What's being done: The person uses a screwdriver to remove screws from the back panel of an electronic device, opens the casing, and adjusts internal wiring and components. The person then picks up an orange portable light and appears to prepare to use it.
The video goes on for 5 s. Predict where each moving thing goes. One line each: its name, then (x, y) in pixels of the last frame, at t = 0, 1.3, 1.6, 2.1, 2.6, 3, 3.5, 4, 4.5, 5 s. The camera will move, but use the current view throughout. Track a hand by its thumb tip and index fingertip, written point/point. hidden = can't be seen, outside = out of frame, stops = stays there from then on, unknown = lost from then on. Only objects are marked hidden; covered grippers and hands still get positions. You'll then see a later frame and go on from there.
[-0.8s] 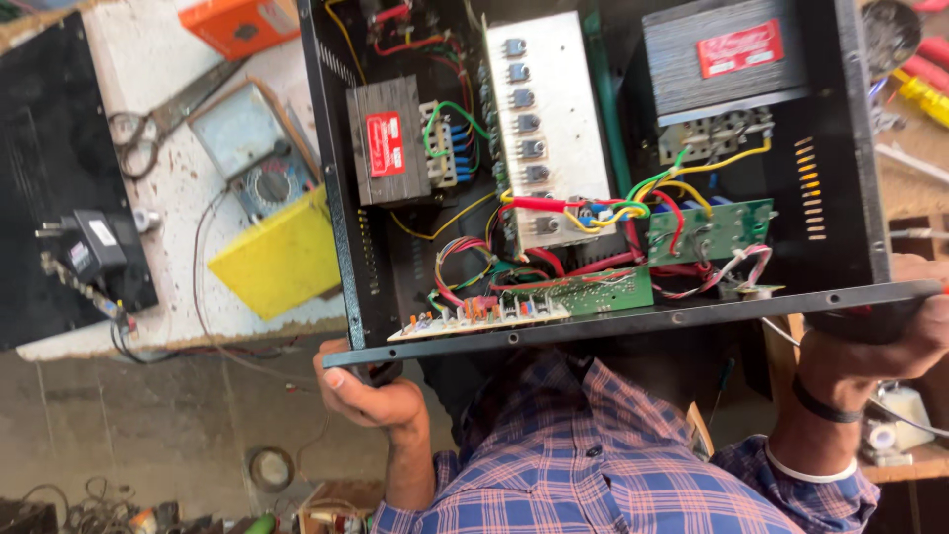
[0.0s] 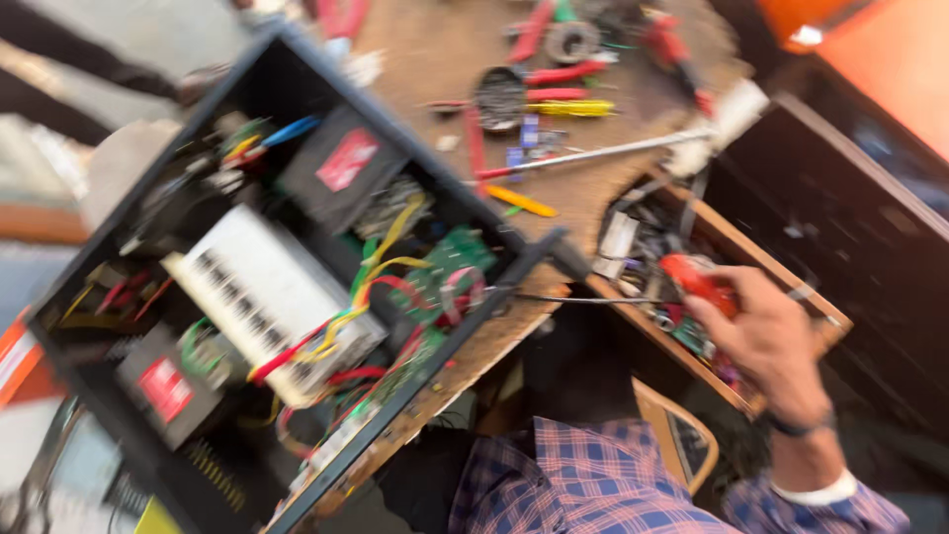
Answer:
open black electronic device chassis: (289, 289) (276, 313) stops
orange portable light: hidden (799, 26) (499, 223) (369, 349) (372, 349) (340, 366) (310, 392) (353, 359) (358, 373) (432, 371)
left hand: (293, 495)/(274, 482) outside outside (320, 484)/(245, 403) (304, 471)/(233, 378) (272, 478)/(237, 387) (243, 506)/(184, 423) (264, 502)/(228, 426) (286, 507)/(242, 415) outside/(278, 454)
right hand: (692, 304)/(712, 276) (824, 43)/outside (610, 257)/(575, 128) (484, 319)/(428, 229) (617, 296)/(607, 243) (904, 345)/(871, 348) (677, 169)/(671, 162) (350, 213)/(359, 204) unknown

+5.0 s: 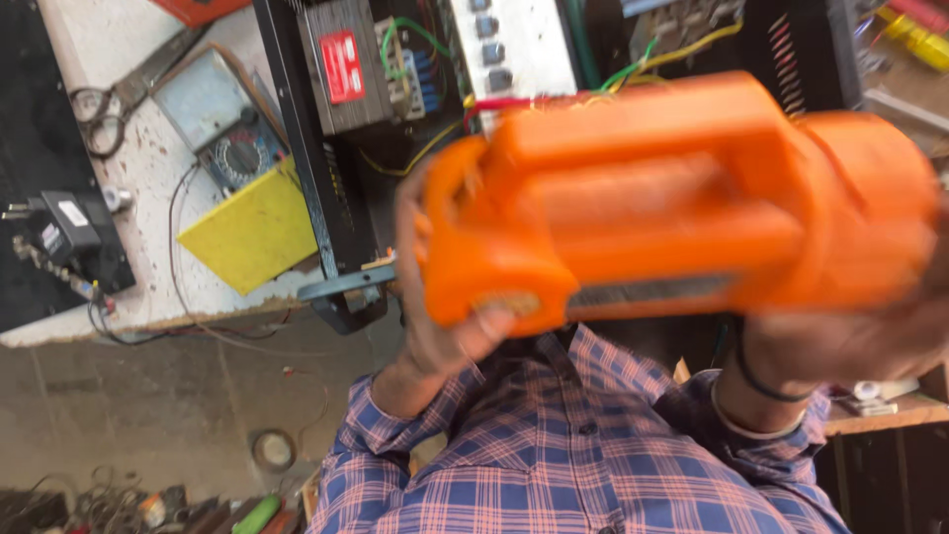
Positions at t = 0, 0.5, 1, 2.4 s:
orange portable light: (675, 215) (597, 301) (592, 299) (590, 264)
small green screwdriver: hidden (731, 277) (733, 270) (737, 246)
left hand: (510, 318)/(464, 178) (503, 346)/(506, 292) (498, 339)/(499, 288) (478, 286)/(499, 253)
right hand: (869, 258)/(847, 229) (776, 305)/(753, 274) (770, 293)/(749, 267) (783, 273)/(757, 254)

